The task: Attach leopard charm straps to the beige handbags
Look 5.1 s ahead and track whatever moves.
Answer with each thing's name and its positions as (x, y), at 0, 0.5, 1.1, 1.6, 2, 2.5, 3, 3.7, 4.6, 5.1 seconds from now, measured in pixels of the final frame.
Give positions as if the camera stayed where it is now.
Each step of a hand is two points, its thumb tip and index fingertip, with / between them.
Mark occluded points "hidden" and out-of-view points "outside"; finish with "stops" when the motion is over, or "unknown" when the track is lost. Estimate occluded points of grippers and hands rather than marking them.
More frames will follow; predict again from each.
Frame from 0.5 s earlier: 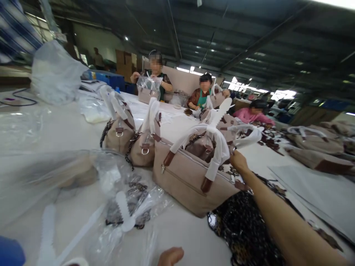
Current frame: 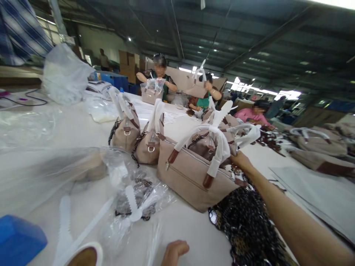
beige handbag with wrapped handles: (233, 143) (231, 159) stops
beige handbag with wrapped handles: (191, 177) (188, 182) (206, 187) (207, 264) (206, 219) (189, 208) (196, 207) outside outside outside
leopard charm with black braided strap: hidden hidden (319, 224) (319, 224) (234, 245) outside stops
bundle of clear plastic tag fasteners: (154, 244) (154, 244) (154, 244) (154, 244) (154, 244) (154, 244) (154, 244) (154, 244) (154, 244) outside
right hand: (227, 153)/(231, 155) (212, 148)/(210, 142) (310, 73)/(317, 63) (237, 165)/(244, 165) (231, 117)/(233, 116) (207, 181)/(213, 176) (218, 186)/(222, 191) outside outside unknown

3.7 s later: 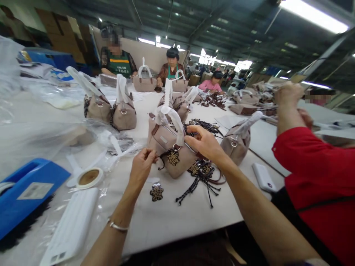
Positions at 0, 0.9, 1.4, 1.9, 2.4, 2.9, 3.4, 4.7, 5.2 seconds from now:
beige handbag with wrapped handles: (171, 148) (174, 149) (174, 149) (174, 149) (174, 149) (174, 149) (174, 149) (169, 144) (176, 154)
leopard charm with black braided strap: (172, 157) (172, 157) (172, 157) (172, 157) (172, 157) (172, 157) (173, 158) (174, 159) (179, 154)
bundle of clear plastic tag fasteners: (143, 174) (143, 174) (140, 178) (141, 184) (141, 189) (137, 189) (133, 189) stops
left hand: (157, 151)/(156, 156) (137, 182)/(137, 184) (139, 171)/(139, 172) (150, 181)/(145, 186) (146, 177)/(142, 185) (145, 173)/(143, 165) (176, 154)/(174, 152) (179, 153)/(175, 152) (174, 152)/(181, 148)
right hand: (188, 138)/(188, 133) (212, 185)/(211, 188) (191, 191)/(189, 195) (149, 176)/(151, 179) (166, 165)/(167, 166) (208, 163)/(204, 160) (196, 166)/(193, 166) (182, 160)/(183, 159) (194, 144)/(194, 147)

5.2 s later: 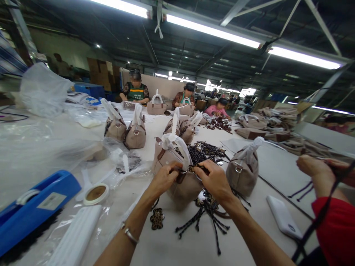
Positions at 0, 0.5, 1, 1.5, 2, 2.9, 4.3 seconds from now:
beige handbag with wrapped handles: (179, 176) (178, 183) (178, 183) (177, 184) (177, 179) (172, 174) (172, 174)
leopard charm with black braided strap: (182, 176) (187, 175) (184, 167) (179, 171) (175, 169) (179, 192) (181, 192)
left hand: (177, 173)/(184, 170) (180, 173)/(180, 170) (181, 173)/(182, 174) (179, 168)/(179, 163) (173, 173)/(170, 173) (174, 183)/(174, 180) (177, 186)/(177, 191)
right hand: (196, 167)/(196, 170) (191, 172)/(191, 176) (186, 164)/(185, 164) (186, 163)/(181, 162) (189, 159)/(191, 164) (200, 183)/(199, 178) (190, 187)/(186, 187)

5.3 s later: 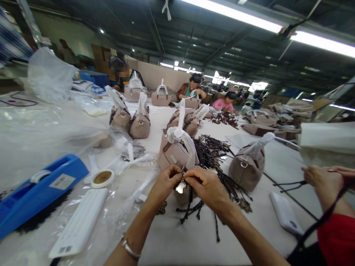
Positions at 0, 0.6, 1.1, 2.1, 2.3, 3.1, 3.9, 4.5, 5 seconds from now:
left hand: (183, 175)/(181, 176) (183, 172)/(182, 174) (183, 174)/(182, 176) (182, 175)/(182, 178) (182, 174)/(181, 178) (181, 175)/(182, 176) (178, 168)/(180, 172) (175, 164)/(173, 167) (177, 172)/(183, 173)
right hand: (188, 178)/(184, 179) (190, 174)/(189, 182) (189, 174)/(189, 181) (187, 174)/(187, 180) (188, 176)/(187, 181) (187, 175)/(185, 183) (194, 174)/(190, 176) (195, 169)/(192, 166) (193, 173)/(190, 175)

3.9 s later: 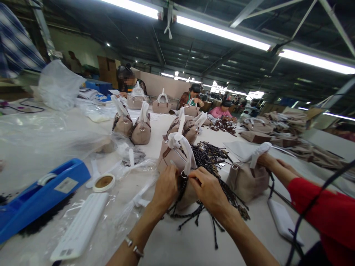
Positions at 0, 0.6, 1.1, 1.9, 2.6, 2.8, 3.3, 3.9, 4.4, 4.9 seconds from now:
leopard charm with black braided strap: (181, 185) (183, 187) (180, 186) (181, 185) (181, 185) (181, 186) (184, 185) (184, 186) (185, 191) (187, 197)
left hand: (178, 172)/(179, 176) (175, 168)/(172, 171) (177, 176)/(182, 177) (182, 171)/(179, 167) (182, 172)/(181, 173) (182, 172)/(183, 175) (181, 165)/(183, 168) (183, 167)/(186, 170) (196, 182)/(200, 184) (191, 177)/(193, 178)
right hand: (192, 178)/(188, 180) (193, 173)/(190, 170) (191, 177)/(189, 178) (186, 175)/(183, 169) (190, 172)/(187, 176) (190, 171)/(188, 175) (192, 168)/(186, 171) (194, 170)/(191, 175) (199, 171)/(200, 175) (208, 164)/(208, 166)

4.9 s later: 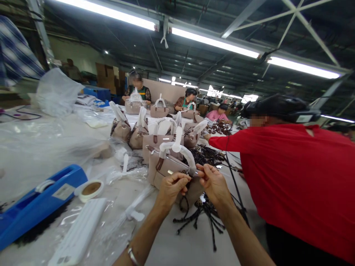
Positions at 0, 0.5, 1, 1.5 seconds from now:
leopard charm with black braided strap: (184, 198) (182, 188) (182, 200) (182, 200)
left hand: (188, 178)/(190, 180) (182, 178)/(180, 179) (184, 181)/(182, 183) (183, 180)/(182, 183)
right hand: (204, 165)/(204, 167) (187, 182)/(186, 180) (186, 181)/(189, 184) (187, 181)/(189, 183)

